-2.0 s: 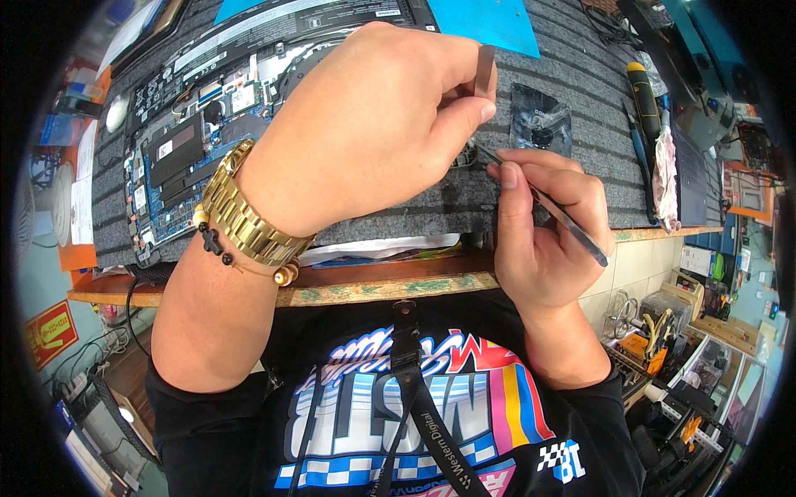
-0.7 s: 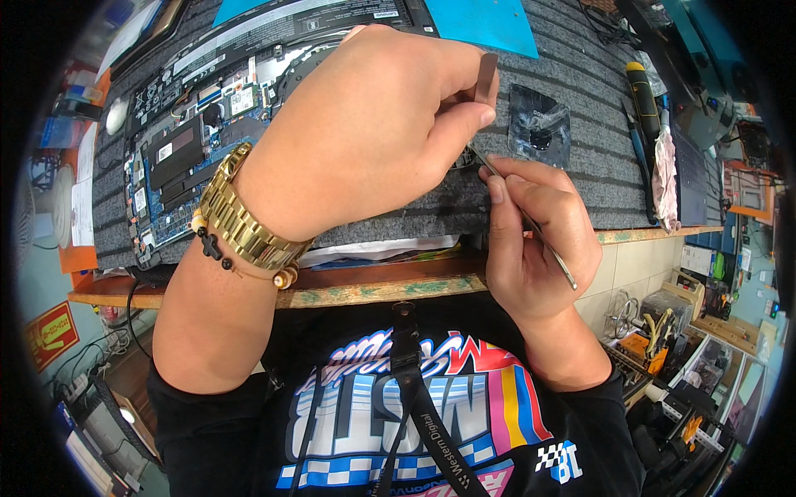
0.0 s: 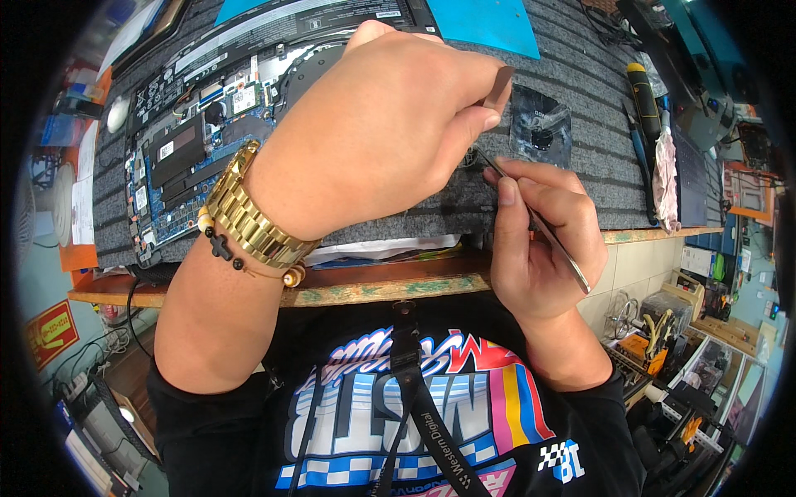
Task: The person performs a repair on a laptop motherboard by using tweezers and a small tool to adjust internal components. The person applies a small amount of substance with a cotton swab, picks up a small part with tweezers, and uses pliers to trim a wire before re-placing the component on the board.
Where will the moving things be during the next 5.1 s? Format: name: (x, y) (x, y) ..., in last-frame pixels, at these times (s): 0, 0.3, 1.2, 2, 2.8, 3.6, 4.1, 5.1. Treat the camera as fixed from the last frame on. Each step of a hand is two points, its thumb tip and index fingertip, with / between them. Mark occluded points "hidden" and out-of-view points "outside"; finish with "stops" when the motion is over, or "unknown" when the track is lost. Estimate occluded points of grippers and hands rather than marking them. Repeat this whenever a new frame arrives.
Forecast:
curved-tip metal tweezers: (537, 221) (534, 219) (535, 216) (528, 218) (536, 210) (534, 212) (556, 162) (557, 117)
right hand: (495, 183)/(514, 191) (492, 182)/(510, 190) (491, 179)/(511, 187) (487, 186)/(504, 188) (496, 174)/(512, 178) (492, 177)/(509, 180) (507, 146)/(512, 147) (506, 112)/(514, 121)

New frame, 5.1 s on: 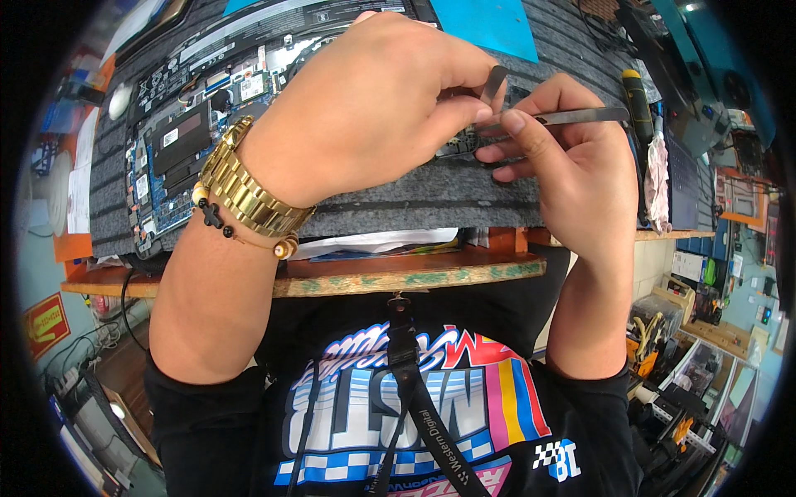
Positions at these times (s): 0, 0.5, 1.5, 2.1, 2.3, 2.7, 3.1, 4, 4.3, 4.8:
straight silver tweezers: (491, 89) (493, 78) (477, 72) (480, 94) (478, 100) (479, 103) (472, 89) (477, 91) (485, 97) (484, 95)
curved-tip metal tweezers: (553, 118) (555, 124) (547, 106) (544, 86) (543, 86) (547, 92) (556, 99) (548, 145) (547, 146) (557, 155)
left hand: (485, 108)/(484, 99) (480, 102)/(476, 95) (470, 99)/(468, 89) (465, 111)/(464, 105) (462, 118)/(464, 110) (463, 117)/(464, 110) (464, 108)/(462, 101) (473, 108)/(473, 102) (473, 115)/(479, 108) (476, 115)/(480, 107)
right hand: (506, 112)/(513, 121) (509, 116)/(510, 129) (500, 107)/(505, 121) (499, 89)/(504, 104) (498, 90)/(503, 105) (499, 85)/(504, 111) (514, 86)/(513, 109) (504, 132)/(504, 138) (503, 132)/(504, 136) (515, 136)/(514, 138)

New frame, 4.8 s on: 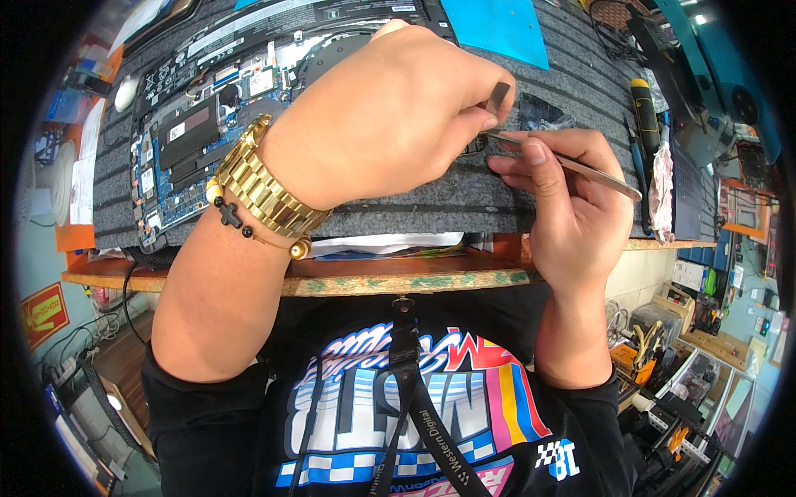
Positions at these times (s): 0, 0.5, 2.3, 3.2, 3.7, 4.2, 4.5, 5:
straight silver tweezers: (495, 101) (494, 92) (491, 84) (494, 85) (490, 79) (501, 91) (500, 91) (505, 95)
curved-tip metal tweezers: (565, 163) (592, 175) (557, 165) (555, 134) (556, 134) (558, 135) (559, 136) (566, 145)
left hand: (486, 120)/(490, 113) (488, 115)/(488, 106) (486, 107)/(484, 99) (487, 104)/(485, 100) (483, 102)/(479, 96) (493, 109)/(489, 103) stops
right hand: (524, 143)/(523, 144) (553, 151)/(551, 147) (514, 144)/(513, 142) (510, 120)/(511, 132) (514, 120)/(511, 132) (516, 122)/(509, 133) (521, 121)/(513, 134) (542, 123)/(521, 135)

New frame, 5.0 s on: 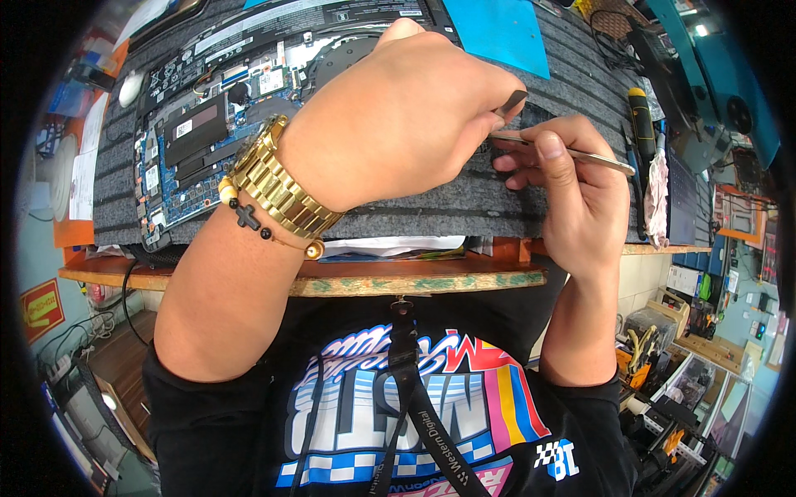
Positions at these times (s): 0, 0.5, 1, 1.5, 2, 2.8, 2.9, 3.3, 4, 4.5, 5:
straight silver tweezers: (510, 104) (502, 96) (499, 78) (494, 62) (493, 53) (488, 38) (490, 40) (503, 50) (490, 61) (488, 60) (461, 17)
curved-tip metal tweezers: (566, 153) (584, 149) (578, 144) (603, 161) (582, 157) (604, 184) (646, 233) (681, 317) (686, 299) (683, 288) (673, 294)
tiny white scrap: hidden hidden hidden (501, 119) (536, 146) (579, 167) (615, 205) hidden hidden hidden hidden
left hand: (495, 116)/(495, 116) (493, 113)/(490, 112) (495, 101)/(497, 95) (502, 88)/(499, 85) (505, 68)/(506, 78) (505, 45)/(508, 56) (508, 48)/(511, 58) (516, 57)/(521, 68) (495, 58)/(501, 69) (493, 57)/(498, 70) outside/(475, 33)
right hand: (544, 132)/(524, 142) (573, 128)/(546, 135) (566, 123)/(545, 127) (594, 139)/(570, 138) (543, 157)/(550, 131) (584, 173)/(571, 165) (618, 212)/(612, 205) (671, 304)/(669, 303) (678, 293)/(676, 285) (686, 291)/(675, 283) (670, 280)/(668, 259)

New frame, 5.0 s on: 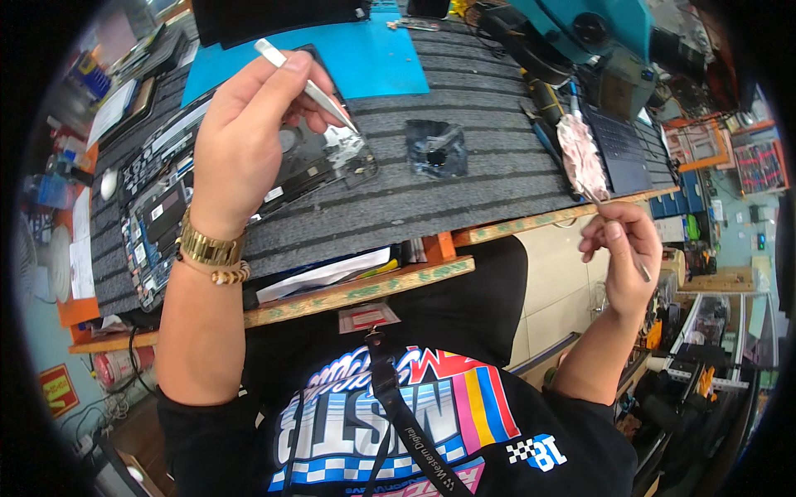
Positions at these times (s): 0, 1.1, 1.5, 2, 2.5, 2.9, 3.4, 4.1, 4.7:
straight silver tweezers: (307, 84) (347, 139) (357, 149) (370, 164) (411, 165) (409, 148) (423, 182) hidden hidden
curved-tip metal tweezers: (618, 236) (510, 168) (506, 185) (448, 211) (415, 192) (407, 198) (421, 222) (465, 228) (467, 254)
blue and black utility knife: (545, 137) (545, 137) (545, 137) (545, 137) (542, 136) (532, 135) (512, 238) (563, 221) (530, 247)
left hand: (300, 59)/(325, 89) (358, 154)/(333, 192) (387, 152)/(395, 162) (412, 173)/(428, 180) (423, 172)/(429, 196) (414, 159)/(431, 179) (441, 193)/(445, 228) (456, 226)/(443, 253) (467, 263)/(454, 288)
right hand: (608, 224)/(601, 205) (519, 168)/(520, 135) (527, 198)/(526, 144) (421, 237)/(463, 154) (553, 160)/(562, 141) (542, 159)/(555, 138) (505, 255)/(512, 201) (556, 230)/(569, 194) (524, 263)/(540, 225)

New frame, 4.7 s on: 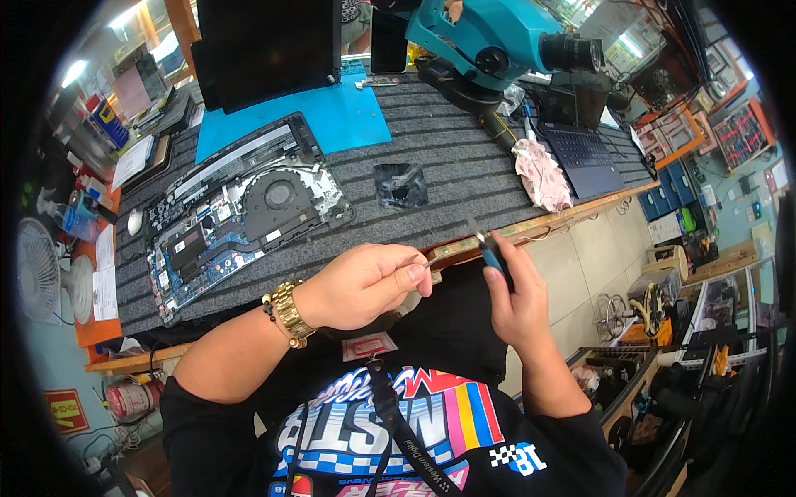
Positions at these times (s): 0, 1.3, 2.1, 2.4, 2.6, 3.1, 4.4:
curved-tip metal tweezers: (427, 263) (419, 245) (406, 253) (414, 258) (406, 254) (410, 251) (414, 259)
blue and black utility knife: (491, 256) (460, 276) (461, 274) (497, 256) (488, 274) (457, 281) (473, 276)
left hand: (424, 269)/(421, 294) (414, 249)/(412, 279) (416, 265)/(420, 256) (414, 268)/(416, 262) (417, 262)/(418, 266) (414, 255)/(422, 286) (419, 269)/(427, 300)
right hand: (487, 271)/(496, 236) (462, 294)/(467, 253) (466, 295)/(474, 253) (500, 277)/(510, 245) (491, 287)/(501, 248) (458, 297)/(464, 253) (472, 287)/(481, 247)

